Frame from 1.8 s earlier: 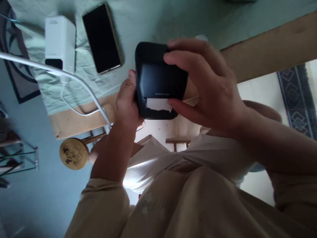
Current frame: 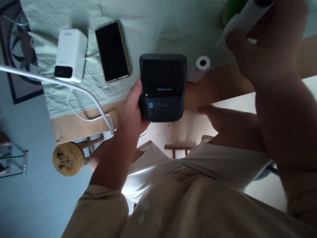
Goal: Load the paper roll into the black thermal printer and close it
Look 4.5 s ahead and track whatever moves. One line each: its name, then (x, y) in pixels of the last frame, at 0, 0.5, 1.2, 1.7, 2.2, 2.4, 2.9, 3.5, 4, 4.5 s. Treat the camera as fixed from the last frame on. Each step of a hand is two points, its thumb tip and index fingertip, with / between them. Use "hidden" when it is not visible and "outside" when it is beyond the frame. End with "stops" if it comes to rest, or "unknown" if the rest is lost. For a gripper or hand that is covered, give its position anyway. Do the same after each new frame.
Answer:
black thermal printer: (163, 88) (164, 87) (158, 84) (159, 83) (161, 89) (163, 89) (161, 87) (164, 88) stops
white paper roll with narrow core: (199, 69) (199, 69) (199, 69) (212, 53) (177, 63) (167, 71) (161, 84) hidden hidden hidden
thin paper roll with wide core: (245, 20) (229, 46) stops
left hand: (136, 74)/(152, 81) (140, 74)/(155, 79) (129, 74)/(154, 75) (133, 74)/(159, 74) (130, 74)/(153, 75) (133, 75)/(152, 78) (155, 91)/(153, 85) (158, 95)/(152, 85) (149, 84)/(157, 79) (137, 74)/(160, 72)
right hand: (230, 41)/(243, 1) (185, 108)/(180, 103) (196, 82)/(201, 49) (207, 72)/(218, 17) (183, 75)/(172, 41) (173, 74)/(169, 70) (169, 107)/(172, 97) (196, 29)/(175, 42) (165, 90)/(161, 59) (166, 92)/(160, 56)

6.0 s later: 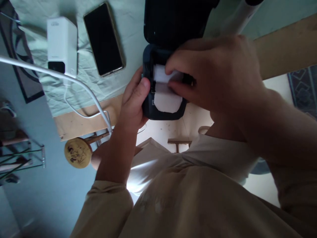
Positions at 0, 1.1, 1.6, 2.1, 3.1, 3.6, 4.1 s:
black thermal printer: (165, 81) (158, 78) (159, 78) (161, 77) (164, 79) (163, 82) (160, 83)
white paper roll with narrow core: (167, 75) (197, 47) stops
thin paper roll with wide core: (242, 18) (242, 18) (243, 8) (217, 33) (166, 82) hidden hidden
left hand: (145, 71)/(159, 71) (128, 68)/(148, 64) (129, 70)/(149, 67) (138, 71)/(151, 66) (161, 102)/(147, 63) (152, 91)/(151, 66) (143, 81)/(154, 74)
right hand: (173, 82)/(170, 70) (208, 50)/outside (236, 30)/outside unknown

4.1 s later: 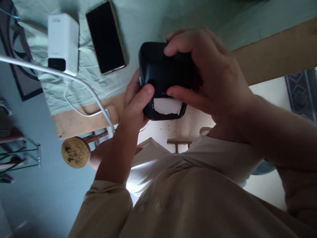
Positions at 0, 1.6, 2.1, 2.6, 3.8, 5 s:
white paper roll with narrow core: (201, 47) (201, 47) (201, 47) (201, 47) (233, 24) (167, 81)
thin paper roll with wide core: hidden (167, 72) (179, 70) outside hidden hidden
left hand: (148, 78)/(158, 72) (139, 69)/(154, 74) (143, 71)/(156, 75) (143, 73)/(155, 73) (141, 73)/(154, 71) (165, 97)/(152, 65)
right hand: (169, 93)/(164, 54) (181, 55)/(179, 39) (182, 87)/(176, 53) (235, 29)/outside (213, 56)/outside (213, 40)/outside

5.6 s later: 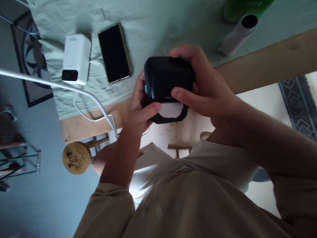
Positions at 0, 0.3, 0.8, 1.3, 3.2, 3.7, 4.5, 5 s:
black thermal printer: (168, 89) (167, 90) (166, 90) (169, 82) (166, 85) stops
white paper roll with narrow core: hidden hidden hidden (169, 84) (201, 62) stops
thin paper roll with wide core: (239, 35) (239, 35) (239, 35) hidden (239, 30) (216, 47) (170, 81) (169, 87)
left hand: (158, 103)/(154, 72) (144, 83)/(158, 82) (135, 78)/(157, 80) (145, 77)/(158, 82) (139, 79)/(155, 81) (141, 78)/(157, 81) (148, 81)/(158, 82) (165, 99)/(159, 82)
right hand: (173, 93)/(169, 55) (168, 96)/(167, 55) (177, 102)/(169, 62) (186, 75)/(195, 38) (232, 45)/(242, 10) unknown

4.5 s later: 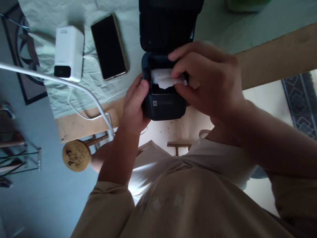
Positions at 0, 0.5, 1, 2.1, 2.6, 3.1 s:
thin paper roll with wide core: (167, 77) (166, 85) (167, 85) hidden hidden (166, 81)
left hand: (143, 77)/(155, 78) (162, 97)/(155, 79) (164, 102)/(155, 79) (135, 74)/(157, 71) (135, 77)/(144, 81) (140, 73)/(156, 70)
right hand: (179, 81)/(177, 75) (183, 88)/(183, 54) unknown

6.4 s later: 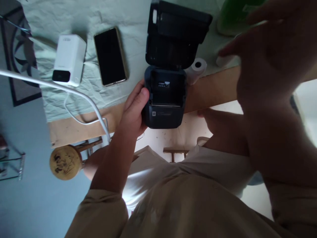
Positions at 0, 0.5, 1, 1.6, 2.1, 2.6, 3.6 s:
white paper roll with narrow core: (196, 71) (196, 71) (228, 52) (169, 87) (166, 98) hidden hidden
left hand: (143, 83)/(156, 78) (143, 84)/(156, 79) (144, 84)/(157, 83) (145, 84)/(157, 84) (166, 112)/(156, 84) (165, 113)/(157, 82) (137, 85)/(147, 87)
right hand: (252, 38)/(239, 13) (198, 82)/(194, 52) (219, 64)/(225, 19) (177, 88)/(174, 89) (193, 98)/(191, 87) (186, 84)/(181, 58) (178, 108)/(171, 74)

